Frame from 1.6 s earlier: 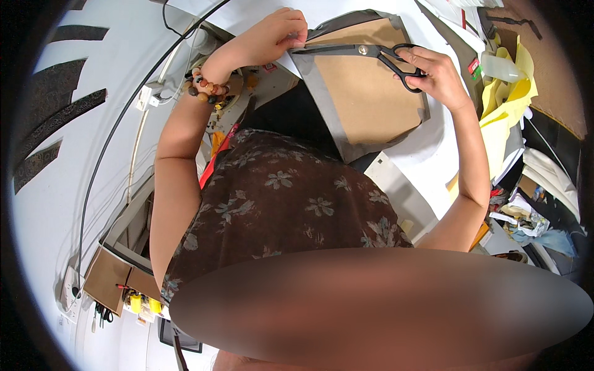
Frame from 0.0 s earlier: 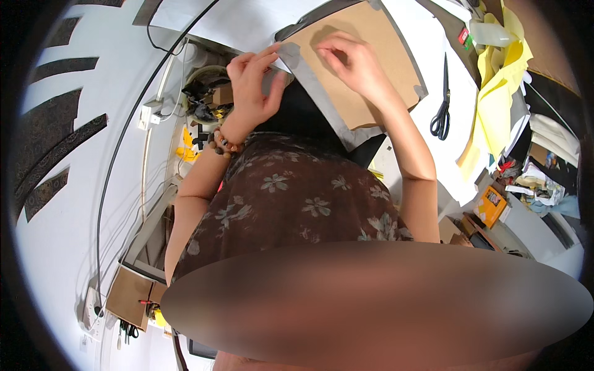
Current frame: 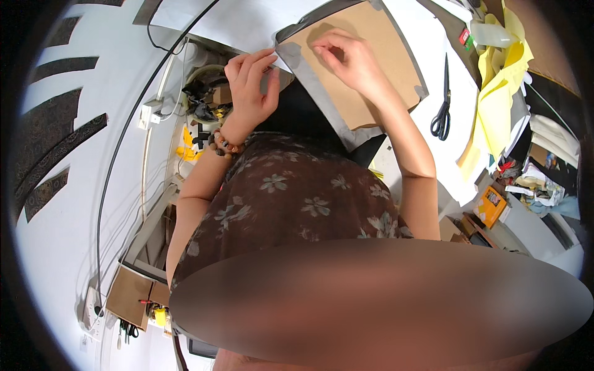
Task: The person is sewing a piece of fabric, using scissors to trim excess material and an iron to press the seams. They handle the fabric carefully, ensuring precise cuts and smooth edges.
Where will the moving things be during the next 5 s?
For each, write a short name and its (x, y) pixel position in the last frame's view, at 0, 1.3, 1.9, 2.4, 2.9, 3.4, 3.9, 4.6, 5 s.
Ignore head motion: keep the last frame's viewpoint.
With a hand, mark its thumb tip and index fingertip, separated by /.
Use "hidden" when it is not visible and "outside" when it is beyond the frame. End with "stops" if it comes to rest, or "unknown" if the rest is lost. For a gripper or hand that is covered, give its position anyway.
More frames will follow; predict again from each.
gray fabric panel with tan backing: (357, 70) (369, 75) (364, 74) stops
left hand: (280, 74)/(278, 54) (286, 62)/(294, 59) (276, 47)/(283, 38) (277, 52)/(283, 46) (287, 56)/(285, 55) (281, 56)/(292, 52) (286, 73)/(299, 66) (289, 73)/(299, 54) (285, 72)/(283, 73)
right hand: (320, 52)/(321, 47) (312, 52)/(313, 47) (297, 51)/(296, 48) (293, 56)/(294, 50) (302, 43)/(304, 43) (299, 41)/(305, 41) (300, 41)/(305, 41) (300, 43)/(306, 43) (301, 38)/(309, 37)

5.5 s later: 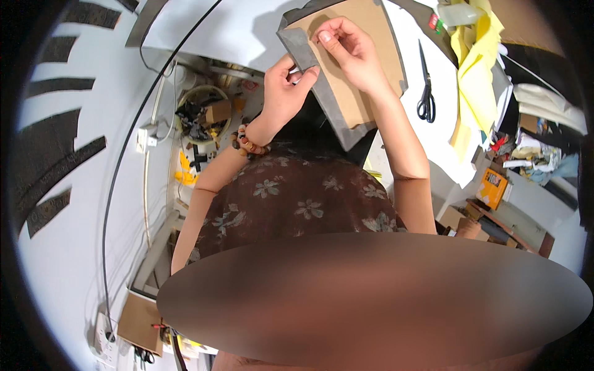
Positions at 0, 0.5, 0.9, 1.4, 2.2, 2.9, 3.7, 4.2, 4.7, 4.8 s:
gray fabric panel with tan backing: (351, 67) (422, 78) (441, 99) (440, 101) (434, 92) (442, 111) (453, 122) (450, 120) stops
left hand: (318, 67)/(317, 63) (386, 86)/(393, 63) (395, 106)/(413, 82) (389, 109)/(414, 88) (388, 109)/(405, 79) (406, 138)/(434, 105) (409, 135)/(442, 113) (408, 141)/(438, 107) (405, 137)/(429, 103) (404, 138)/(428, 103)
right hand: (318, 36)/(316, 35) (443, 102)/(422, 87) (405, 118)/(407, 128) (410, 126)/(404, 136) (389, 110)/(388, 123) (403, 133)/(396, 135) (421, 141)/(423, 141) (428, 142)/(425, 142) (418, 137)/(418, 141) (420, 138)/(418, 147)

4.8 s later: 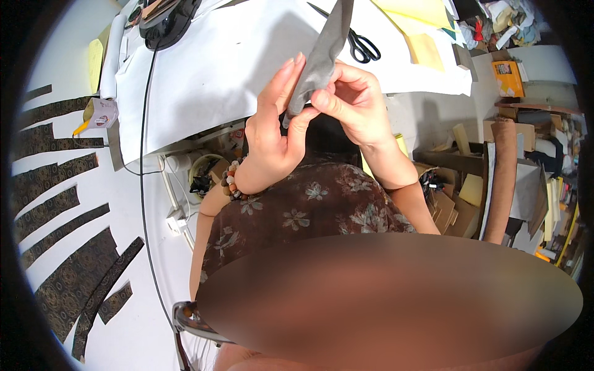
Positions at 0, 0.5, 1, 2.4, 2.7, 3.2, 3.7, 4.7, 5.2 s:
gray fabric panel with tan backing: (324, 52) (324, 51) (326, 47) (330, 44) (339, 45) (341, 44) (345, 44) (338, 43) (343, 43)
left hand: (309, 105)/(286, 62) (310, 109)/(277, 69) (325, 94)/(304, 52) (324, 79)/(311, 62) (326, 82)/(312, 62) (324, 83)/(313, 67) (325, 76)/(316, 61) (314, 72)/(308, 60) (314, 75)/(310, 60)
right hand: (307, 95)/(323, 103) (315, 90)/(323, 100) (312, 94)/(321, 100) (333, 70)/(327, 83) (349, 62)/(331, 65) (343, 64)/(341, 71) (365, 46)/(335, 66) (318, 68)/(317, 81) (329, 60)/(323, 68)

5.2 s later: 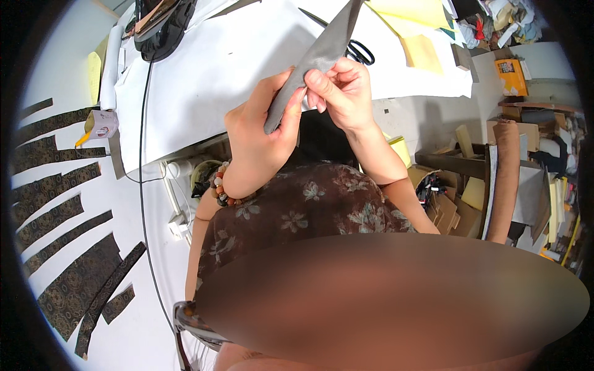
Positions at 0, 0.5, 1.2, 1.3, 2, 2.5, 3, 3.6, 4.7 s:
black tailor's scissors: (352, 45) (352, 45) (352, 45) (352, 45) (352, 45) (352, 45) (352, 45) (350, 34) (197, 68)
gray fabric panel with tan backing: (322, 56) (317, 58) (320, 53) (323, 54) (285, 75) (236, 96) (252, 91) (251, 91) (257, 94)
left hand: (295, 91)/(292, 74) (298, 92)/(290, 69) (295, 94)/(289, 67) (297, 94)/(292, 66) outside/(315, 6) (173, 56)/(189, 44) (190, 106)/(186, 107) (199, 104)/(196, 102) (189, 96)/(185, 98)
right hand: (309, 75)/(306, 82) (306, 75)/(303, 82) (296, 78)/(309, 86) (303, 81)/(314, 86) (296, 72)/(299, 64) (287, 66)/(286, 64) (371, 37)/(369, 30) (377, 60)/(381, 47) (225, 85)/(219, 78)

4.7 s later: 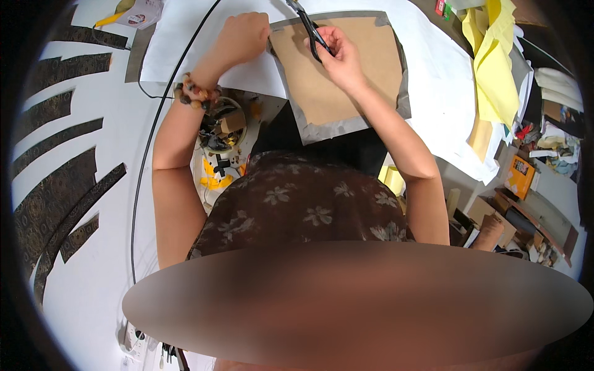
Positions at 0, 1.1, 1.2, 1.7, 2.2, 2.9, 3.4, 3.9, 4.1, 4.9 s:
black tailor's scissors: (301, 11) outside outside (340, 61) (319, 72) (316, 76) (316, 70) stops
left hand: (265, 31)/(258, 30) (268, 37)/(260, 40) (268, 38)/(258, 42) (273, 42)/(265, 36) (268, 45)/(269, 39) (271, 49)/(271, 43) stops
right hand: (313, 45)/(311, 35) (279, 30)/(295, 17) (280, 29)/(295, 17) (356, 87)/(353, 89) (343, 89)/(340, 102) (340, 95)/(334, 104) (341, 86)/(337, 98) (343, 81)/(340, 96) (343, 81)/(340, 95) (340, 86)/(337, 95)

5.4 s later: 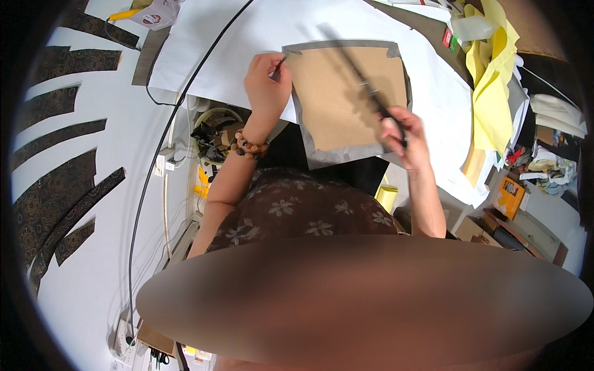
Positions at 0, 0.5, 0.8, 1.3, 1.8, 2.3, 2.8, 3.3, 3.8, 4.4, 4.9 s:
black tailor's scissors: (368, 88) (444, 100) stops
gray fabric panel with tan backing: (350, 97) (348, 98) (350, 99) (351, 99) (350, 100) (348, 98) (382, 108) (391, 183) (406, 194) (409, 188) (406, 185)
left hand: (283, 64)/(281, 57) (279, 60)/(276, 50) (295, 68)/(276, 47) (295, 72)/(279, 46) (296, 70)/(278, 46) (281, 65)/(270, 53) outside (499, 108)/(458, 136) (476, 139)/(450, 158) (472, 134)/(445, 150) (477, 130)/(451, 145)
right hand: (388, 116)/(386, 115) (415, 90)/(420, 81) (299, 61)/(297, 46) (309, 68)/(296, 59) (311, 74)/(296, 60) (304, 36)/(314, 38) (411, 6)/(397, 5) (472, 156)/(460, 147) (462, 160)/(448, 180) (448, 165)/(441, 177) (441, 150)/(433, 160)

